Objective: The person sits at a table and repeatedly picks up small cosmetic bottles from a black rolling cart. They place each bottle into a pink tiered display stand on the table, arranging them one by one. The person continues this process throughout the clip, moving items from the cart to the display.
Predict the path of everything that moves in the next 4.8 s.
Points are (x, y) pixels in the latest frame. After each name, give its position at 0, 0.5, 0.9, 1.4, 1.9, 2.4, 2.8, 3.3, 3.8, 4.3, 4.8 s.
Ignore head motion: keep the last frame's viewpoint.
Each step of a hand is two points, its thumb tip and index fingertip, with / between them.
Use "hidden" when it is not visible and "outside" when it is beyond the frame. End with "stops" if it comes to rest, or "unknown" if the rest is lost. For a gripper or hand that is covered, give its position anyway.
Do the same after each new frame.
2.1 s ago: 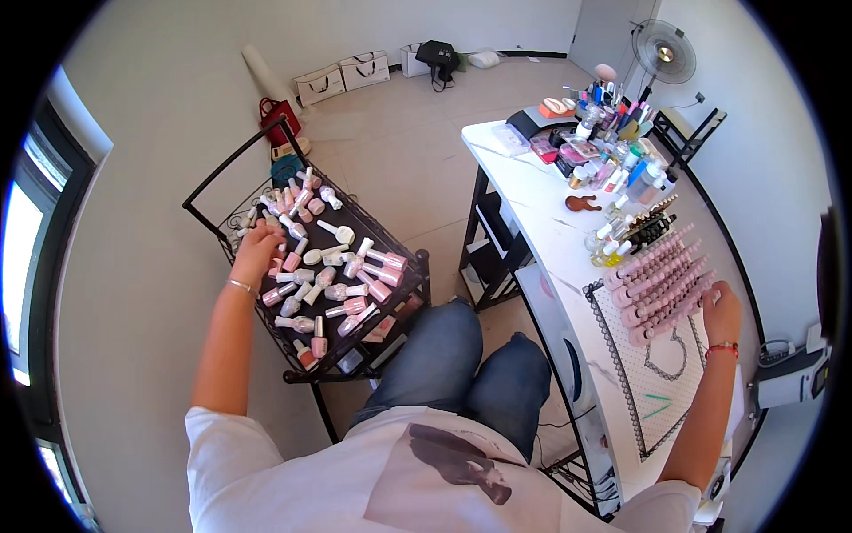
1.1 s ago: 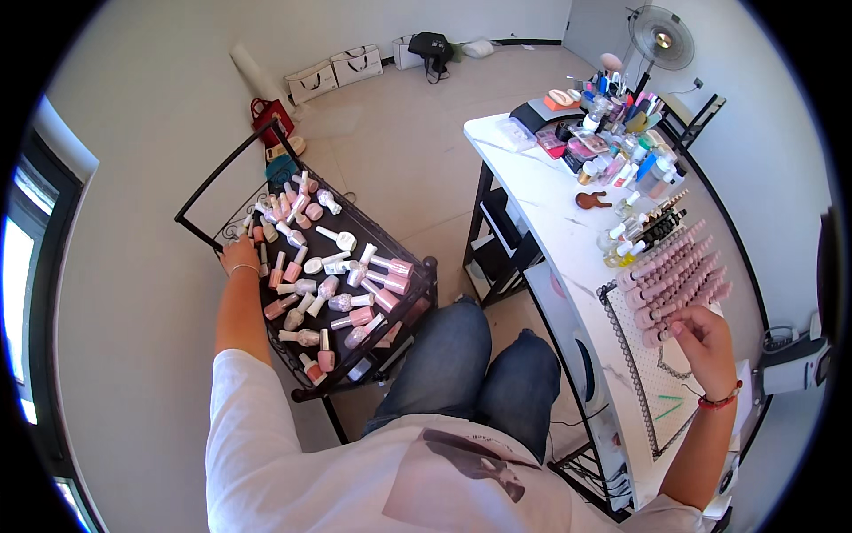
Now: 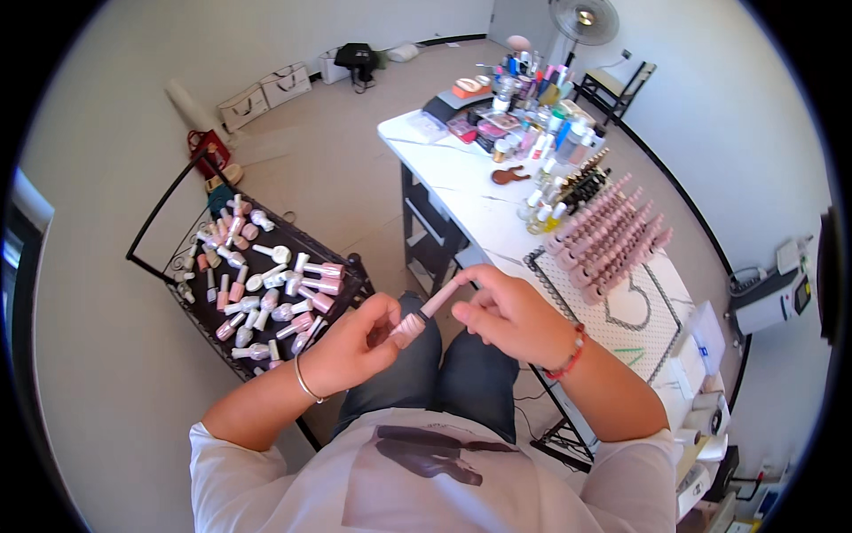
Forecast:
pink nail polish bottle: (418, 318) (548, 293) (673, 264) (657, 247) stops
cream round nail polish bottle: (276, 253) (276, 253) (276, 253) (276, 253) (276, 253) (276, 253) (276, 253) (276, 253) (278, 253) (276, 255) (383, 311)
left hand: (397, 341)/(393, 327) (425, 361)/(438, 314) (339, 316)/(343, 272) (268, 300)/(263, 265) (226, 288)/(219, 263) (222, 290)/(217, 278) (235, 280)/(225, 272) (242, 269)/(236, 261) (253, 261)/(264, 244) (258, 263)/(256, 254) (354, 327)/(354, 309)
right hand: (460, 314)/(463, 292) (584, 275)/(593, 273) (688, 254)/(694, 249) (659, 249)/(664, 245) (662, 247)/(666, 242) (671, 233)/(676, 228) (643, 232)/(645, 225) (398, 532)/(398, 502) (441, 522)/(433, 503) (514, 397)/(531, 366) (453, 356)/(452, 316)

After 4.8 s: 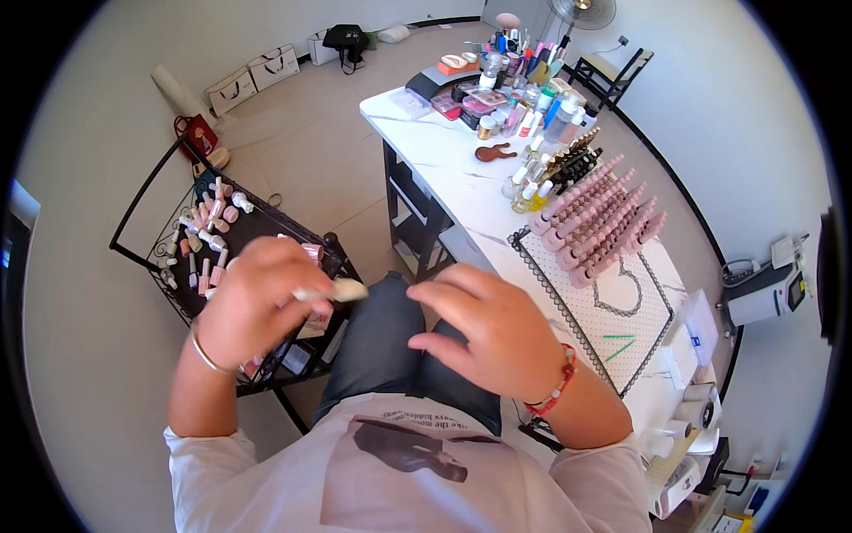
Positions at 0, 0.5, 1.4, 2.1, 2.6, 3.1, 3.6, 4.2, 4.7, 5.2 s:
cream round nail polish bottle: (338, 290) (556, 262) (640, 253) (636, 252) (637, 252) (641, 248) (643, 249) (642, 247) (633, 249) (641, 246)
white round nail polish bottle: (245, 260) (245, 260) (245, 260) (245, 260) (245, 260) (245, 260) (240, 261) (244, 257) (229, 253) (236, 212)
left hand: (323, 308)/(321, 289) (403, 351)/(410, 302) (246, 249)/(244, 232) (238, 252)/(239, 245) (238, 255)/(241, 250) (243, 259)/(242, 254) (231, 265)/(230, 253) (243, 266)/(237, 267) (235, 265)/(224, 268) (245, 234)/(230, 220)
right hand: (425, 340)/(423, 297) (534, 282)/(552, 261) (631, 256)/(636, 260) (627, 259)/(636, 256) (628, 258)/(639, 253) (630, 256)/(640, 252) (632, 257)/(639, 255) (631, 257)/(639, 254) (631, 260)/(638, 254) (709, 270)/(718, 272)

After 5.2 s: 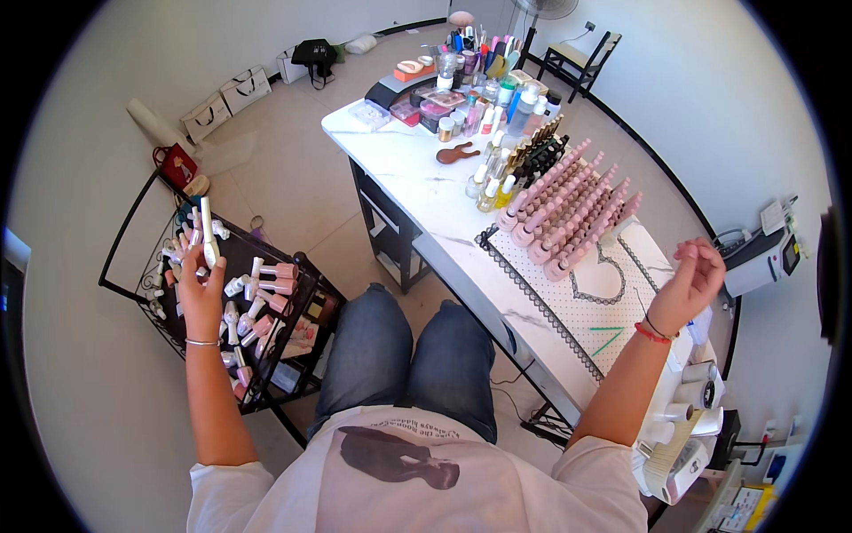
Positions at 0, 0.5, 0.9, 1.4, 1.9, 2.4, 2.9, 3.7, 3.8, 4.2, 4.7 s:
white round nail polish bottle: (209, 241) (386, 320) (467, 331) (634, 235) (611, 245) stops
left hand: (220, 262)/(206, 249) (391, 353)/(370, 311) (376, 352)/(358, 312) (189, 263)/(189, 257) (229, 286)/(225, 276) (236, 300)/(228, 275) stops
right hand: (690, 247)/(699, 248) (428, 361)/(428, 319) (460, 349)/(464, 324) (627, 241)/(636, 243) (606, 251)/(614, 255) (606, 250)/(616, 249) (605, 248)/(616, 247) stops

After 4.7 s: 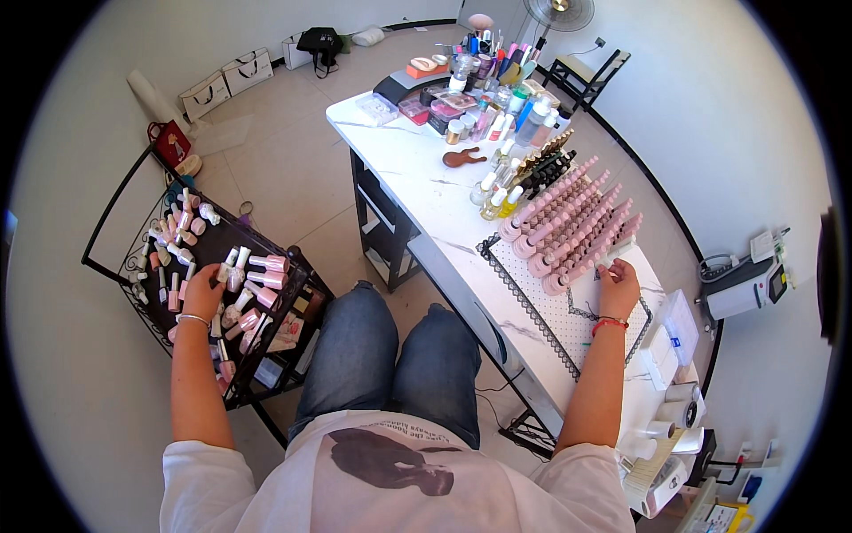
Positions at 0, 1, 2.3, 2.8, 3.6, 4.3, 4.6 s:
pearly white nail polish bottle: (225, 269) (225, 270) (224, 270) (215, 257) (415, 387) (630, 306) (621, 264)
left hand: (220, 285)/(217, 266) (219, 286)/(217, 266) (227, 284)/(218, 268) (219, 270)/(209, 258) (387, 395)/(400, 362) (328, 335)/(332, 287) (203, 240)/(198, 212)
right hand: (601, 268)/(615, 260) (603, 267)/(612, 264) (600, 266)/(613, 260) (649, 270)/(650, 263) (463, 412)/(474, 374) (652, 307)/(657, 298) (628, 262)/(633, 256)

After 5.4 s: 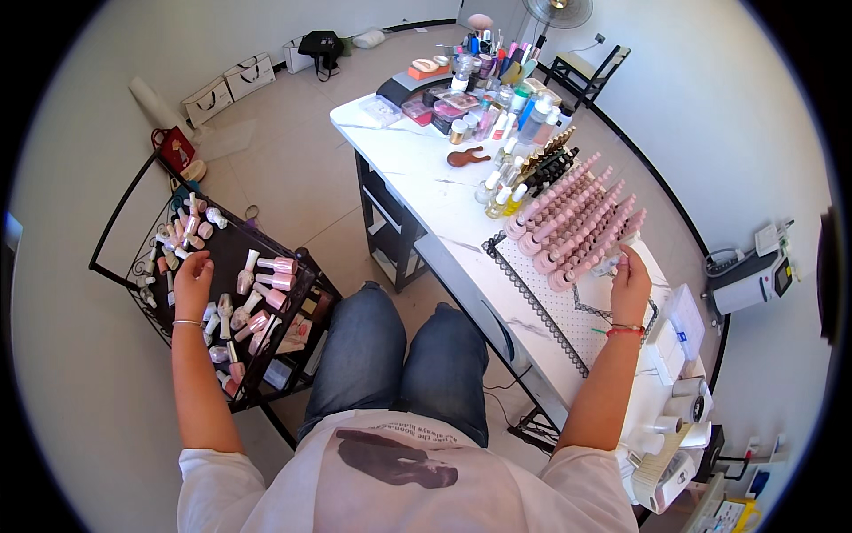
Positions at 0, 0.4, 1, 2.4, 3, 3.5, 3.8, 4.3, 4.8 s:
left hand: (208, 264)/(206, 254) (212, 275)/(208, 267) (214, 280)/(211, 272) (217, 283)/(215, 279) (253, 307)/(246, 296) (256, 309)/(246, 301) (247, 305)/(234, 297) (255, 309)/(245, 301) (248, 303)/(241, 296)
right hand: (624, 258)/(623, 247) (612, 275)/(618, 267) (601, 275)/(610, 268) (603, 269)/(610, 271) stops

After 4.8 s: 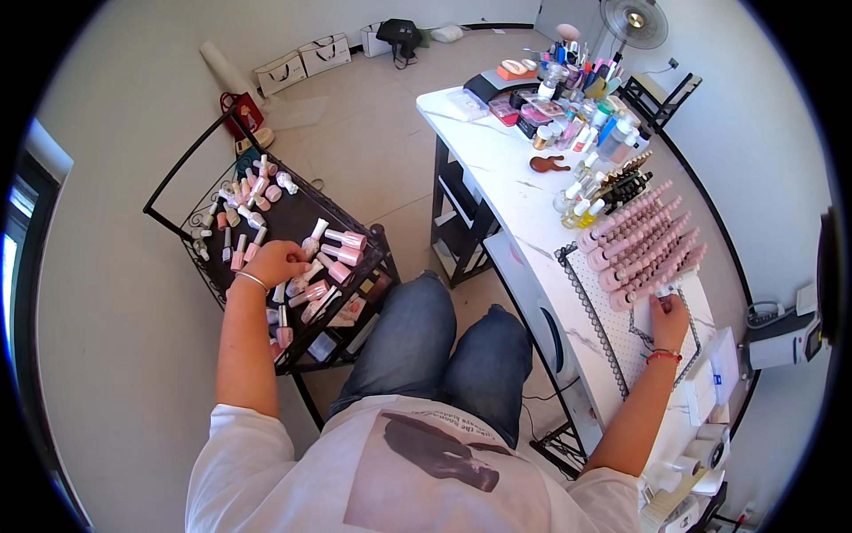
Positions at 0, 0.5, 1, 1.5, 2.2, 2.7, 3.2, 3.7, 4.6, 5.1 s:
cream cylindrical nail polish bottle: hidden hidden hidden hidden hidden (212, 214) (229, 218) (429, 343) (674, 315) (669, 300)
left hand: (307, 271)/(302, 263) (292, 253)/(287, 248) (241, 250)/(233, 246) (240, 247)/(236, 252) (233, 223)/(228, 213) (237, 225)/(231, 214) (246, 225)/(233, 209) (377, 347)/(423, 324) (362, 294)/(370, 283) (317, 276)/(321, 268)
right hand: (655, 299)/(660, 305) (655, 298)/(660, 306) (654, 296)/(658, 304) (660, 307)/(662, 299) (668, 317)/(670, 312) (680, 334)/(682, 329) (621, 361)/(626, 348) (494, 353)/(497, 303) (687, 310)/(692, 308) (675, 295)/(678, 288)

